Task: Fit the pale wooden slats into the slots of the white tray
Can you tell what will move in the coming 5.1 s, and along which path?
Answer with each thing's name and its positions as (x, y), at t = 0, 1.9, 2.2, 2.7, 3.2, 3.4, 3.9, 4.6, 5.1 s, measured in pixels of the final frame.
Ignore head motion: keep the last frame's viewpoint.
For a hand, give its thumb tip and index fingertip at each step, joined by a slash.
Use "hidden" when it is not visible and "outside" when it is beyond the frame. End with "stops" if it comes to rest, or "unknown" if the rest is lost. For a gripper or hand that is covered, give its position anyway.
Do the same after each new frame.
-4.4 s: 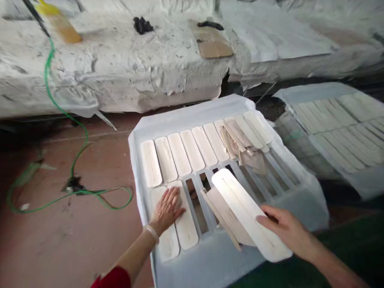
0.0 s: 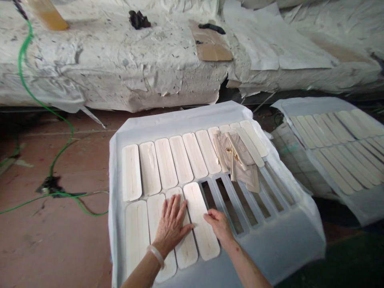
pale slat with beige fabric pocket: (250, 147) (254, 150) (258, 156) (256, 207) (229, 216) (222, 215) (221, 212) (222, 211) (229, 211)
pale slat with beige fabric pocket: (248, 172) (248, 172) (248, 172) (248, 172) (248, 172) (248, 172) (248, 172) (248, 172) (270, 157)
left hand: (193, 226)/(187, 201) (204, 220)/(199, 195) (206, 225)/(199, 197) (203, 227)/(201, 199) (208, 226)/(204, 200) (209, 221)/(205, 199) (212, 215)/(208, 195) (218, 211)/(214, 191) (219, 211)/(216, 191)
right hand: (205, 215)/(206, 220) (253, 152)/(259, 151) (259, 155)/(262, 154) (257, 212)/(257, 214) (231, 213)/(233, 220) (225, 210)/(226, 215) (223, 208)/(226, 212) (223, 207)/(223, 209) (245, 187)/(243, 189)

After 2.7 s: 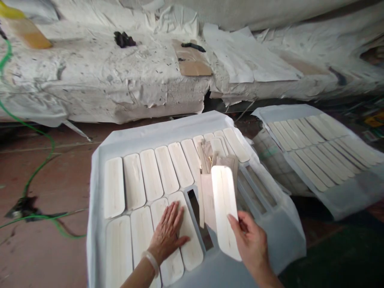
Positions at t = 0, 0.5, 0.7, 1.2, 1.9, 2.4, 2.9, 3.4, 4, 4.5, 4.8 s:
pale slat with beige fabric pocket: (226, 212) (209, 223) (203, 223) (203, 221) (204, 221) stops
pale slat with beige fabric pocket: (230, 165) (230, 165) (230, 165) (230, 165) (230, 165) (240, 163) (241, 166) (248, 144) (303, 182) (314, 195) (295, 183)
pale slat with beige fabric pocket: hidden (217, 148) (217, 148) (217, 148) (217, 148) (217, 148) (217, 148) (217, 148) (229, 186) (228, 176) (180, 163)
left hand: (188, 238)/(184, 209) (192, 236)/(187, 210) (192, 230)/(189, 208) (196, 224)/(192, 204) (202, 220)/(197, 199) (203, 219)/(199, 199) (204, 218)/(200, 199) (202, 217)/(203, 200) (217, 188)/(211, 175) (222, 171)/(219, 172) (170, 166)/(159, 169)
right hand: (231, 217)/(232, 219) (212, 221)/(215, 227) (208, 218)/(210, 223) (206, 216)/(210, 219) (207, 215)/(207, 217) (227, 193)/(226, 195) (242, 177)/(228, 168) (242, 173)/(238, 174) (299, 190)/(289, 193) (298, 217)/(291, 221) (265, 205)/(263, 216)

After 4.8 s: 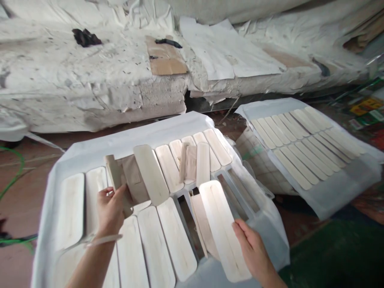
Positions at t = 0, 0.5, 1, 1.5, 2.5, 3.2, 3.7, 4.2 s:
pale slat with beige fabric pocket: (224, 230) (203, 229) (194, 225) (190, 222) (188, 224) (189, 226) hidden hidden
pale slat with beige fabric pocket: (149, 175) (136, 181) stops
left hand: (126, 184)/(114, 188) (168, 219)/(168, 204) (179, 224)/(177, 207) (182, 226)/(178, 207) (182, 227)/(180, 208) unknown
right hand: (233, 224)/(232, 235) (210, 222)/(212, 233) (198, 216)/(202, 226) (197, 216)/(200, 225) (199, 240)/(200, 254) (191, 266)/(192, 269) unknown

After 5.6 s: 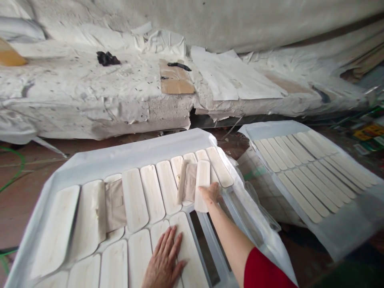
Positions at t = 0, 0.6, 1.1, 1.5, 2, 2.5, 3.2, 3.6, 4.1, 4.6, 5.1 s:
pale slat with beige fabric pocket: (133, 200) (133, 200) (133, 200) (133, 200) (133, 200) (133, 200) (133, 200) (133, 200) (133, 200) (137, 197) (140, 196)
pale slat with beige fabric pocket: (202, 186) (215, 211) (212, 246) (209, 247) stops
left hand: (183, 258)/(182, 234) (186, 256)/(182, 234) (190, 248)/(188, 233) (197, 244)/(192, 225) (196, 242)/(193, 223) (197, 243)/(193, 224) (201, 244)/(198, 224) (200, 244)/(199, 224) (176, 236)/(167, 216) (103, 221)/(100, 223) (112, 214)/(109, 212)
right hand: (202, 188)/(212, 185) (221, 215)/(223, 217) (216, 245)/(218, 247) (211, 241)/(212, 242) (210, 239)/(212, 241) (211, 240)/(212, 242) stops

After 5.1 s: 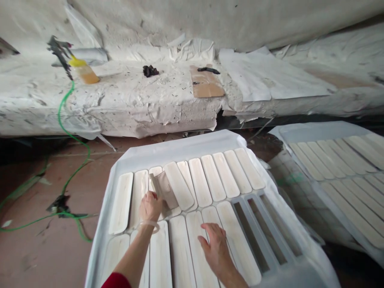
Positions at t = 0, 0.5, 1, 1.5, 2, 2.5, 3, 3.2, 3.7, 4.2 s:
pale slat with beige fabric pocket: (176, 187) (196, 208) (292, 252) (286, 236) (268, 238) (258, 234) (260, 234) (260, 234) (261, 228) (261, 228)
left hand: (159, 197)/(156, 196) (196, 212)/(188, 198) (239, 250)/(232, 230) (244, 239)/(243, 215) (245, 234)/(242, 215) (243, 230)/(241, 213) (247, 228)/(243, 213) (248, 229)/(245, 212) (247, 227)/(246, 211) (235, 176)/(235, 165)
right hand: (204, 237)/(200, 229) (231, 226)/(233, 210) (311, 260)/(304, 262) (299, 238)/(292, 239) (272, 233)/(269, 238) (260, 229)/(257, 232) (259, 227)/(262, 235) (259, 227)/(261, 234) (253, 213)/(251, 205) (240, 195)/(237, 184)

